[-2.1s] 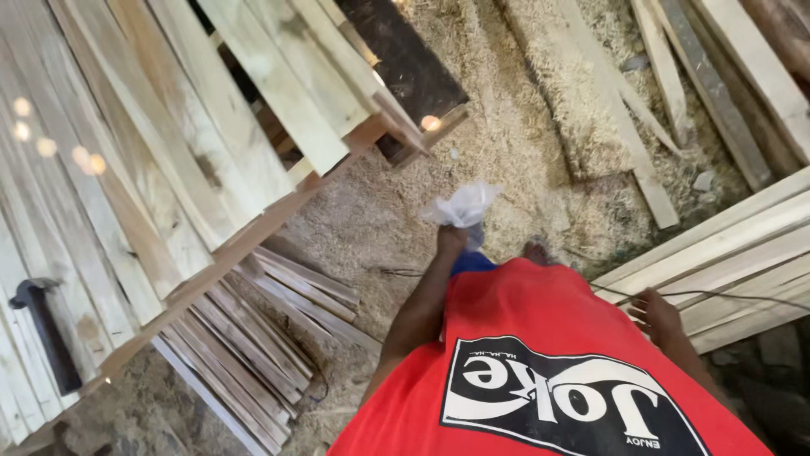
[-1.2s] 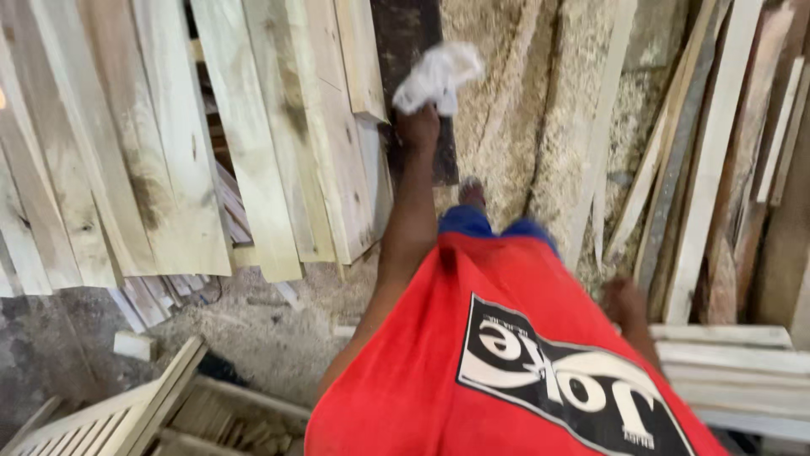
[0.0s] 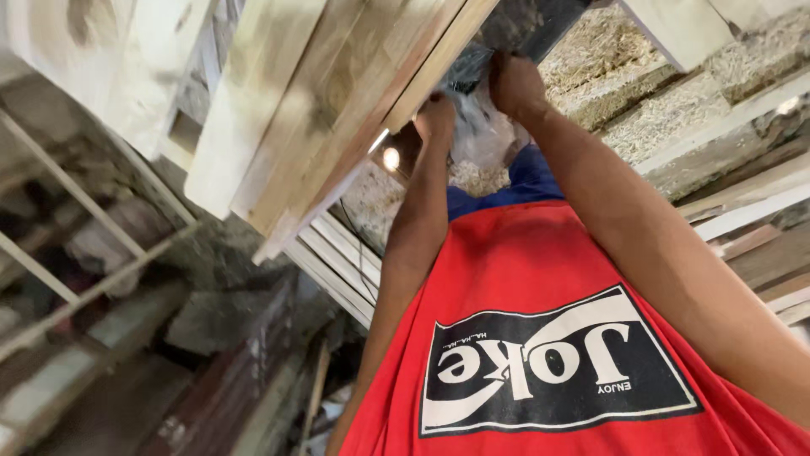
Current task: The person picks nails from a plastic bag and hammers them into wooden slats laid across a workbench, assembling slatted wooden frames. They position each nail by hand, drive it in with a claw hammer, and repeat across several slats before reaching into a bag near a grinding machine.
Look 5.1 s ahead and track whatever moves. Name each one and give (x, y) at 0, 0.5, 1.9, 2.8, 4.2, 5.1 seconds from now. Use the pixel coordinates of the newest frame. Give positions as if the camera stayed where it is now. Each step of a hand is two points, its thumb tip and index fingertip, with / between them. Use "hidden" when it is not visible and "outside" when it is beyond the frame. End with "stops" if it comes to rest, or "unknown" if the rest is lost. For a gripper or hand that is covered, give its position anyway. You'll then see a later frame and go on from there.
clear plastic bag of nails: (476, 108) (463, 109) (494, 11) (480, 35) (410, 112) hidden
handful of nails: hidden hidden hidden (550, 14) (253, 178) (148, 82)
left hand: (451, 73)/(427, 71) (442, 118)/(414, 96) (494, 26)/(488, 17) (459, 40)/(455, 37) (251, 195)/(239, 189) (123, 84)/(121, 78)
right hand: (487, 68)/(497, 57) (483, 64)/(492, 49) (497, 39)/(494, 39) (525, 8)/(533, 12) (238, 153)/(240, 166) (142, 40)/(142, 57)

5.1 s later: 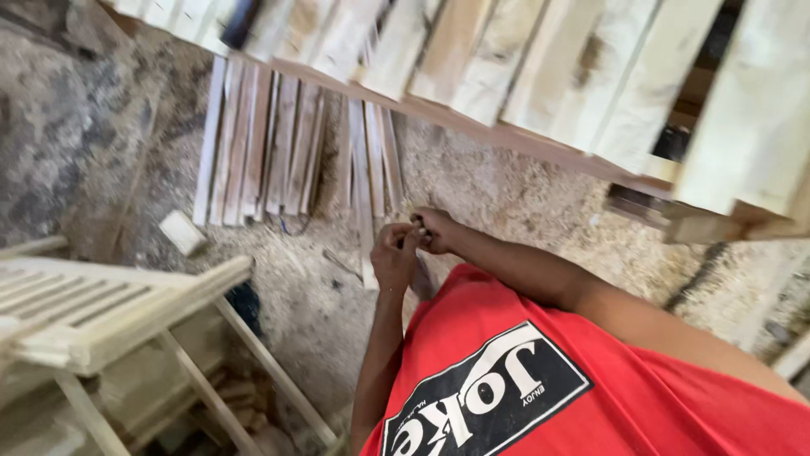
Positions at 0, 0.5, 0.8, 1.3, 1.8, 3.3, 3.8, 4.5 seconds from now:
handful of nails: (419, 232) (435, 229) (453, 216) (435, 208) (434, 203) (422, 189) (423, 195) (421, 180)
left hand: (412, 232)/(408, 229) (370, 232)/(373, 230) (408, 208)/(403, 219) (425, 190)/(416, 199) (403, 182)/(394, 193) (401, 176)/(393, 185) stops
right hand: (406, 206)/(409, 217) (432, 215)/(430, 224) (443, 197)/(440, 211) (430, 194)/(425, 199) (422, 182)/(421, 187) (412, 163)/(408, 175) (414, 176)/(410, 177) (423, 156)/(413, 161)

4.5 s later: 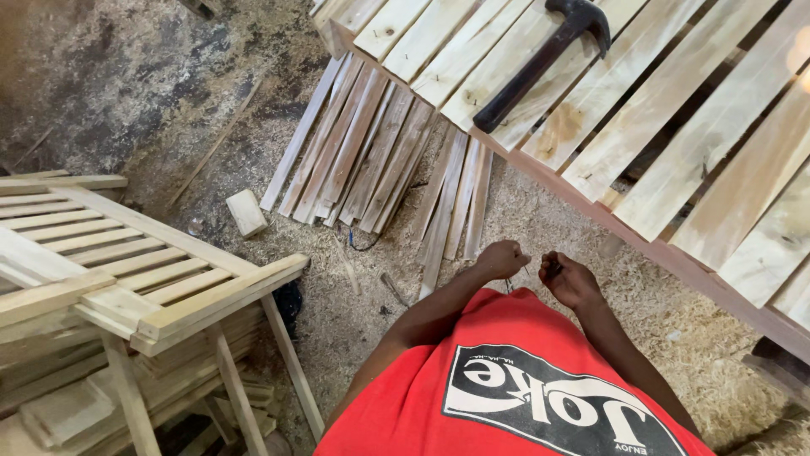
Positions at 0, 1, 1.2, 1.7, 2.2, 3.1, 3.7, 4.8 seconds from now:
claw hammer: (537, 61) (537, 61) (537, 61) (537, 61) (534, 80) (533, 273) (614, 240) (577, 223)
handful of nails: (549, 269) (529, 274) (534, 279) (548, 291) (611, 361) hidden hidden hidden
steel nail: hidden hidden hidden hidden (602, 339) (624, 225) (617, 224) (625, 226)
left hand: (534, 259)/(519, 262) (527, 257)/(513, 257) (533, 257)/(513, 260) (522, 201)/(515, 197) (501, 111)/(491, 84) (505, 291)/(494, 287) (557, 261)/(542, 239) (581, 265)/(559, 256)
right hand: (557, 246)/(547, 248) (520, 264)/(515, 260) (517, 267)/(517, 264) (542, 272)/(542, 271) (610, 340)/(612, 337) (616, 227)/(619, 216) (603, 224)/(607, 218) (658, 272)/(672, 194)

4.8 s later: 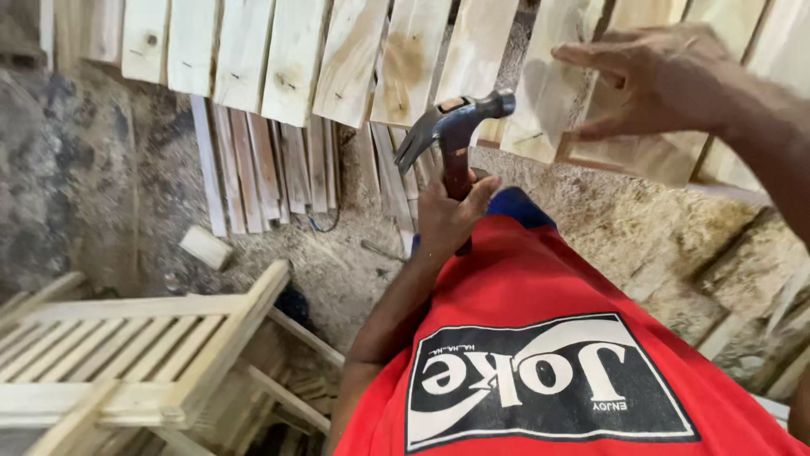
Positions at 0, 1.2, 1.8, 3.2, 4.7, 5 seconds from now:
claw hammer: (456, 155) (462, 140) (459, 143) (451, 129) (471, 196) (480, 194)
pale greenish wooden slat: (554, 79) outside outside outside outside outside
left hand: (495, 179)/(473, 176) (513, 140)/(495, 155) (513, 139)/(494, 157) (498, 131)/(479, 141) (490, 180)/(468, 165) (502, 178)/(489, 170)
right hand: (576, 148)/(563, 50) (572, 119)/(517, 61) (569, 112)/(514, 53) (551, 109)/(500, 50) (550, 90)/(500, 39) (561, 93)/(511, 39)

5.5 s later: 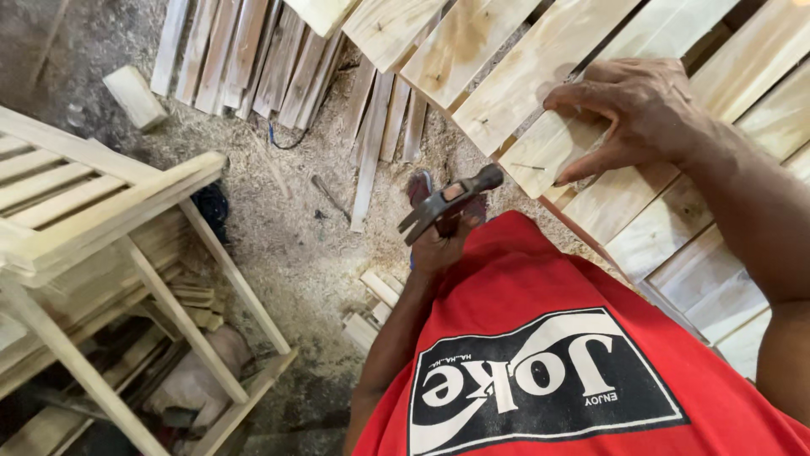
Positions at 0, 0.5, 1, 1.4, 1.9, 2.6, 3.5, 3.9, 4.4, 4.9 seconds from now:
claw hammer: (448, 213) (426, 210) (327, 371) (261, 383) (398, 180) (584, 91) (527, 119) (552, 101) (569, 112) (553, 143)
handful of nails: hidden hidden hidden hidden hidden (596, 148) (558, 160) (589, 159) hidden hidden
pale greenish wooden slat: (645, 38) (698, 100) stops
left hand: (472, 220)/(455, 191) (441, 234)/(432, 207) (480, 311)/(456, 278) (454, 303)/(433, 277) (440, 217)/(415, 217) (593, 155)/(568, 128) (550, 156)/(527, 149) (579, 137)/(554, 136) (610, 140)/(576, 134) (592, 182)/(551, 187)
right hand: (568, 182)/(554, 106) (546, 177)/(530, 103) (520, 169)/(505, 92) (511, 166)/(495, 92) (511, 157)/(490, 78) (604, 122)/(603, 107) (566, 136)/(549, 125) (601, 135)/(582, 121) (623, 125)/(619, 126) (671, 70)/(676, 73)

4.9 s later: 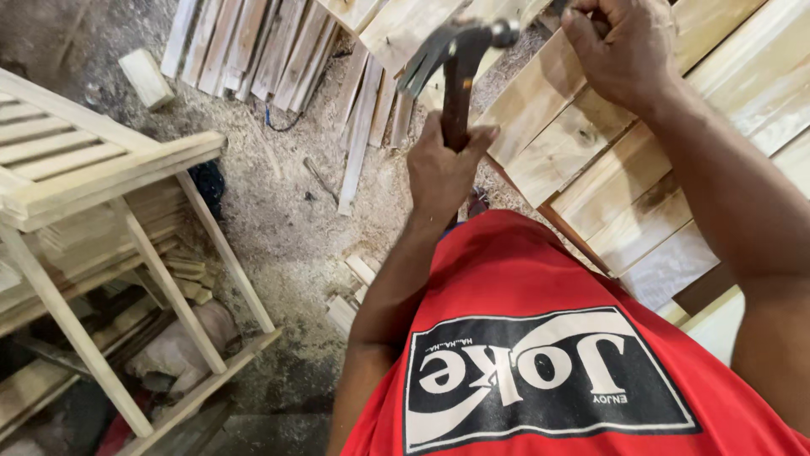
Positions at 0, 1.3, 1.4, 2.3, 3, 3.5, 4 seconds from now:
claw hammer: (458, 91) (391, 144) (373, 155) (448, 173) (414, 153) (426, 163) (436, 170)
steel nail: hidden (486, 146) (491, 144) (493, 149) (468, 170) stops
tan wooden slat: (538, 91) (538, 91) (538, 91) (538, 91) (583, 49) (522, 65) (532, 42)
left hand: (497, 131)/(462, 139) (424, 161)/(413, 162) (406, 175)/(395, 176) (456, 216)/(440, 199) (464, 171)/(433, 161) (469, 187)/(443, 178) (478, 198)/(451, 186)
right hand: (574, 19)/(581, 24) (489, 147)/(481, 133) (492, 143)/(487, 130) (490, 155)/(489, 146) (520, 169)/(507, 86) (524, 194)/(511, 123) (532, 204)/(519, 133)

